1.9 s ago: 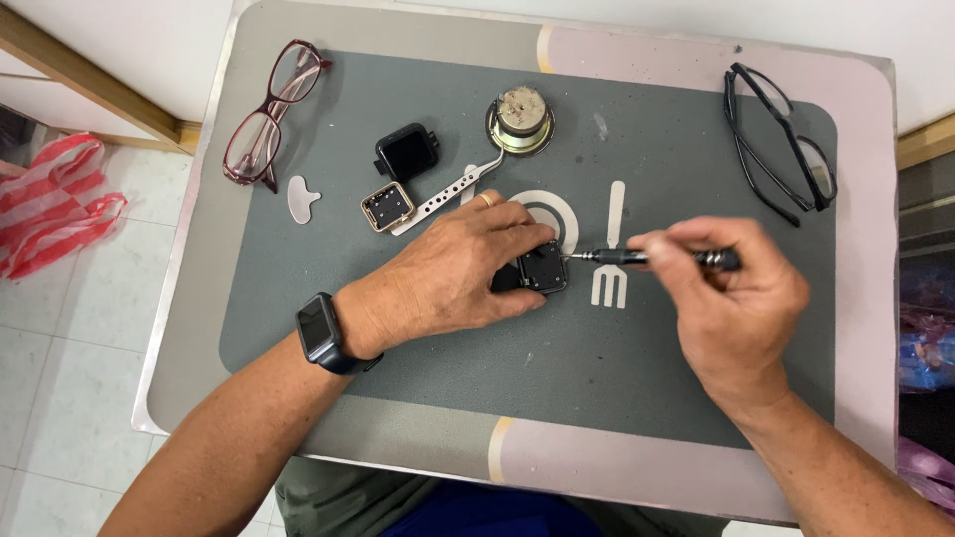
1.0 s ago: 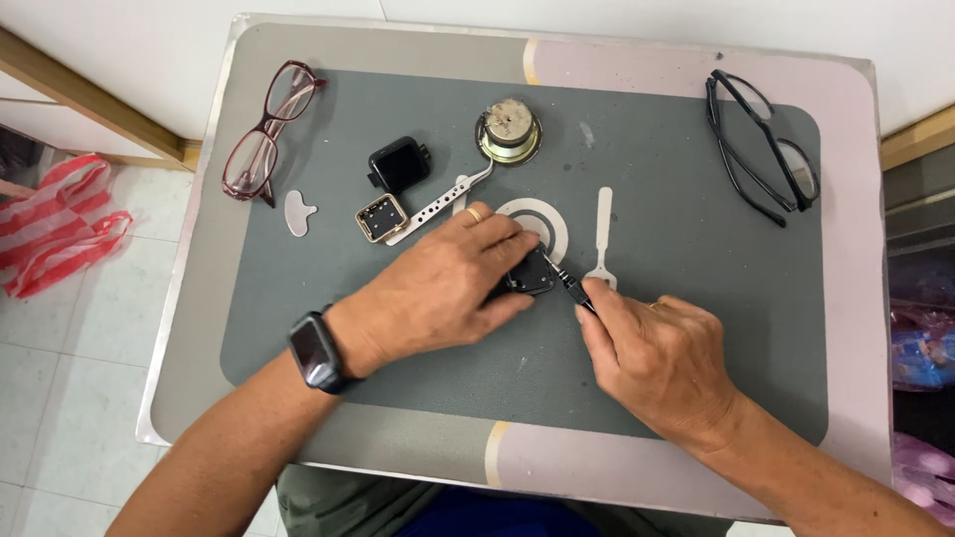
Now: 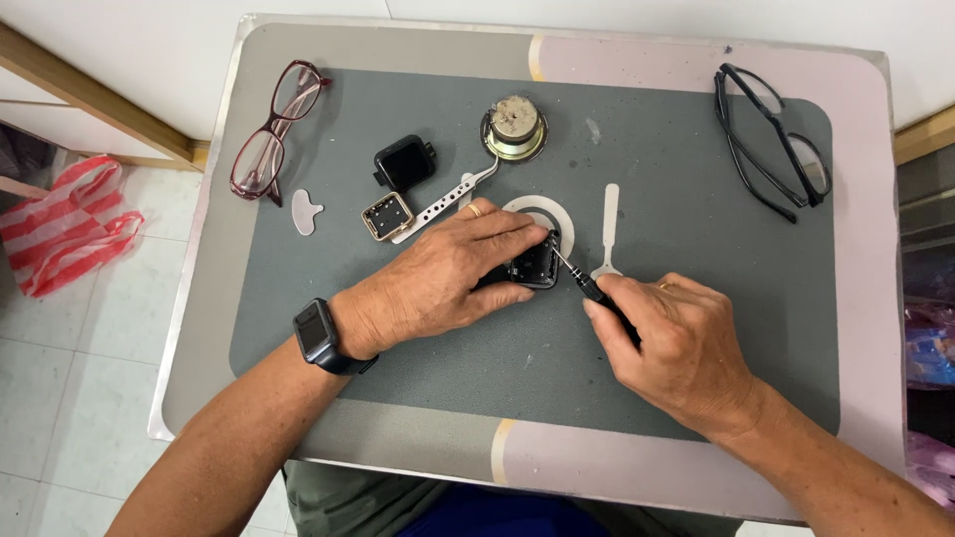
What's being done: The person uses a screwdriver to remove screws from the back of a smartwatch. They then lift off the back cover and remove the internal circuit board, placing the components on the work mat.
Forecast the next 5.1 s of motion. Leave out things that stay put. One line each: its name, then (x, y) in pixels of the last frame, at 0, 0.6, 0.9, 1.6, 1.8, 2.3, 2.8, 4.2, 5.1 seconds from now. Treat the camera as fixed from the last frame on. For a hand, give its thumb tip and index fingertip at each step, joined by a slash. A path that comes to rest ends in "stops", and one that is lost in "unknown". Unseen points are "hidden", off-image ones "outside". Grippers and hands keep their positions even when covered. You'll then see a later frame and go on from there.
black precision screwdriver: (603, 298) (601, 302) (602, 305) (605, 304) (606, 306) (605, 315) (598, 316) (650, 308) (619, 263)
left hand: (532, 295)/(548, 230) (523, 293)/(551, 235) (540, 297)/(549, 229) (504, 273)/(550, 228) (503, 267)/(556, 231) (530, 288)/(576, 241) (532, 288)/(570, 241) (524, 273)/(556, 240) (517, 288)/(556, 258)
right hand: (594, 295)/(601, 279) (592, 298)/(599, 282) (589, 304)/(600, 287) (596, 299)/(600, 281) (599, 303)/(603, 283) (604, 322)/(610, 305) (591, 319)/(599, 299) (634, 302)/(645, 301) (588, 262)/(601, 268)

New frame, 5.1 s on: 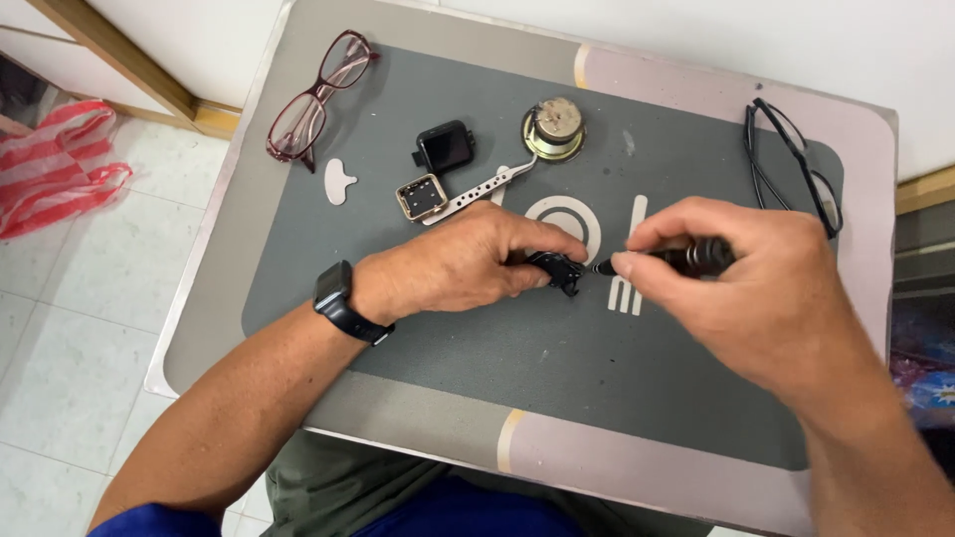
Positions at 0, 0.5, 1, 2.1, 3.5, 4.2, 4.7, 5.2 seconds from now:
black precision screwdriver: (657, 264) (659, 237) (655, 239) (670, 272) (667, 237) (664, 257) (669, 239) (689, 252)
open black smartwatch case: (552, 268) (551, 269) (553, 274) (558, 258) (562, 255) (559, 260) (561, 268) (568, 283)
black watch cover plate: (561, 273) (559, 273) (562, 280) (566, 266) (570, 261) (565, 267) (569, 275) (572, 292)
left hand: (544, 280)/(587, 255) (548, 284)/(590, 257) (532, 280)/(581, 270) (548, 264)/(584, 238) (550, 263)/(588, 228) (550, 267)/(585, 236) (552, 277)/(594, 239) (562, 288)/(607, 263)
right hand: (625, 260)/(638, 268) (642, 221)/(641, 240) (641, 226)/(639, 243) (628, 258)/(635, 266) (668, 223)/(658, 235) (638, 246)/(637, 250) (652, 226)/(646, 240) (662, 243)/(656, 257)

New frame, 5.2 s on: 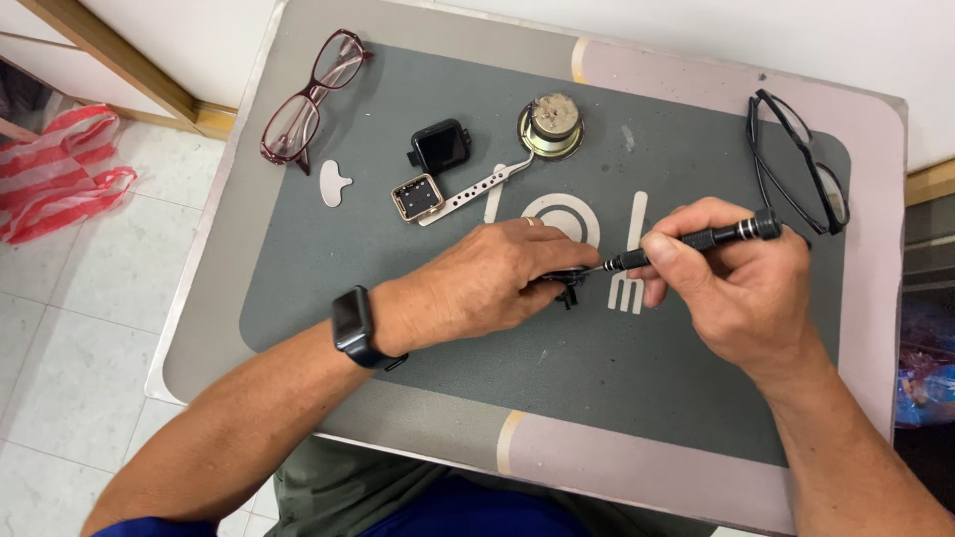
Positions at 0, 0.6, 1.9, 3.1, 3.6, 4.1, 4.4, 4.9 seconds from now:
black precision screwdriver: (682, 246) (679, 256) (669, 277) (669, 277) (638, 310) (695, 218) (665, 240) (679, 253)
open black smartwatch case: (561, 279) (566, 293) (566, 282) (574, 288) (551, 244) (557, 221) stops
black watch cover plate: (566, 288) (573, 298) (579, 288) hidden hidden hidden (594, 241) (592, 247)
small circuit board: hidden hidden (576, 298) (604, 320) (627, 328) (631, 242) (602, 250) (595, 237)
left hand: (556, 285)/(600, 259) (565, 315)/(609, 273) (562, 320)/(606, 272) (559, 282)/(593, 235) (542, 271)/(580, 205) (602, 287)/(607, 225) (593, 256)/(609, 225) (577, 241)/(591, 219)
right hand: (654, 237)/(649, 252) (653, 249)/(659, 289) (630, 271)/(632, 277) (639, 320)/(618, 274) (614, 355)/(654, 333) (639, 234)/(640, 239) (614, 246)/(595, 240) (620, 257)/(605, 229)

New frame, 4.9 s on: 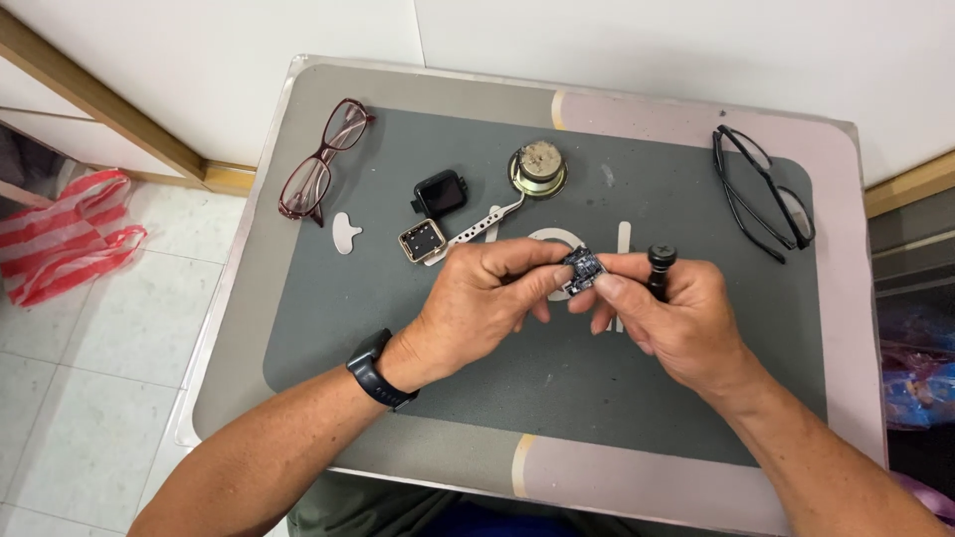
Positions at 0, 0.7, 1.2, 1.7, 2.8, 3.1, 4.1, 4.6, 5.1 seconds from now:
black precision screwdriver: (658, 277) (649, 292) (653, 299) (648, 293) (648, 317) (630, 361) (659, 316) (648, 324) (674, 318)
black watch cover plate: (580, 277) (578, 284) hidden hidden (577, 290) (576, 294) (575, 308) (577, 311) (586, 321)
small circuit board: (582, 268) (578, 286) (588, 283) (579, 284) (578, 288) (589, 300) (583, 312) (588, 318) (593, 324)
left hand: (566, 273)/(576, 253) (572, 303)/(576, 285) (571, 295)/(582, 280) (563, 285)/(583, 256) (578, 312)/(582, 288) (574, 311)/(602, 295) (570, 338)/(598, 278) (571, 337)/(604, 278) (572, 361)/(600, 289)
right hand: (607, 285)/(591, 260) (599, 290)/(597, 265) (595, 295)/(592, 286) (593, 303)/(582, 288) (599, 289)/(597, 288) (605, 313)/(599, 324) (588, 327)/(574, 322) (596, 325)/(588, 324) (604, 333)/(603, 341)

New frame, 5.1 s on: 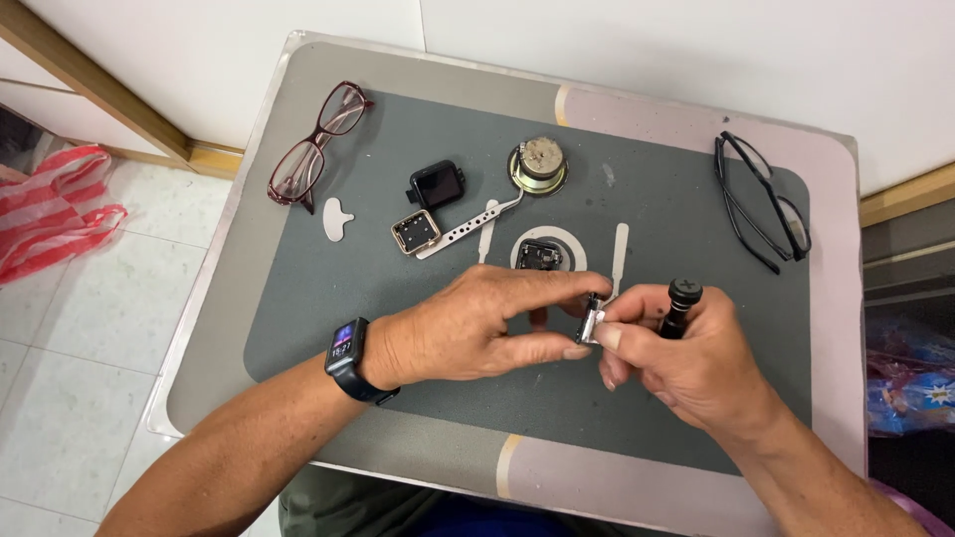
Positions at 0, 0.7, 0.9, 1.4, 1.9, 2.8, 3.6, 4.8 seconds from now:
black precision screwdriver: (675, 318) (677, 301) (654, 307) (666, 295) (691, 258) (688, 253) (686, 280) (669, 290)
black watch cover plate: (586, 318) (588, 273) (584, 265) (589, 275) (557, 235) (560, 240) (567, 245) (584, 276)
small circuit board: (594, 321) (602, 291) (589, 280) (605, 295) (621, 255) (643, 239) (657, 227) (657, 227)
left hand: (573, 358)/(604, 285) (559, 288)/(592, 257) (562, 282)/(582, 250) (570, 291)/(591, 275) (539, 238)/(555, 237) (539, 244)/(564, 245) (545, 251)/(572, 235) (561, 279)/(586, 256)
right hand: (603, 330)/(601, 339) (608, 308)/(604, 306) (605, 295)/(592, 292) (598, 297)/(596, 308) (622, 264)/(618, 263) (662, 248)/(657, 230) (649, 254)/(640, 240) (610, 291)/(598, 284)

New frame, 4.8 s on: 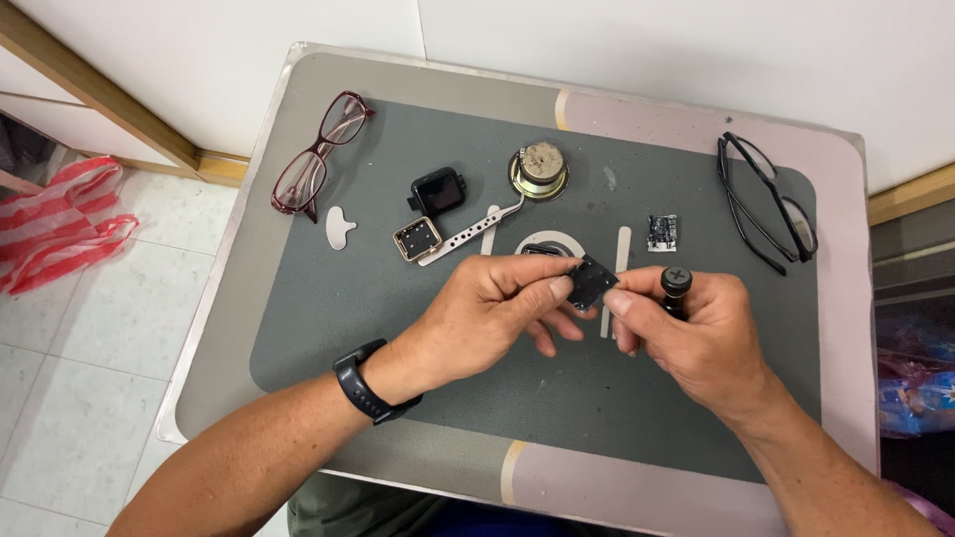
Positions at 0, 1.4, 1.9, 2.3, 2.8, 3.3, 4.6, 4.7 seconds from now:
black precision screwdriver: (675, 298) (617, 313) (577, 335) stops
open black smartwatch case: (545, 251) (545, 251) (533, 272) (529, 286) (543, 292) (553, 293) (555, 289) (563, 285)
black watch cover plate: (589, 283) (520, 217) (513, 231) (516, 245) (531, 270) (530, 268) (526, 275) (532, 280)
left hand: (566, 287)/(591, 263) (493, 216)/(510, 195) (504, 233)/(519, 197) (504, 248)/(522, 212) (520, 267)/(536, 252) (515, 267)/(533, 247) (518, 272)/(527, 263) (522, 277)/(533, 266)
right hand: (616, 298)/(604, 290) (605, 323)/(596, 294) (544, 303)/(549, 256) (572, 307)/(558, 303) (594, 314)/(562, 308) (551, 330)/(561, 285) (552, 325)/(567, 288) (555, 310)/(567, 288)

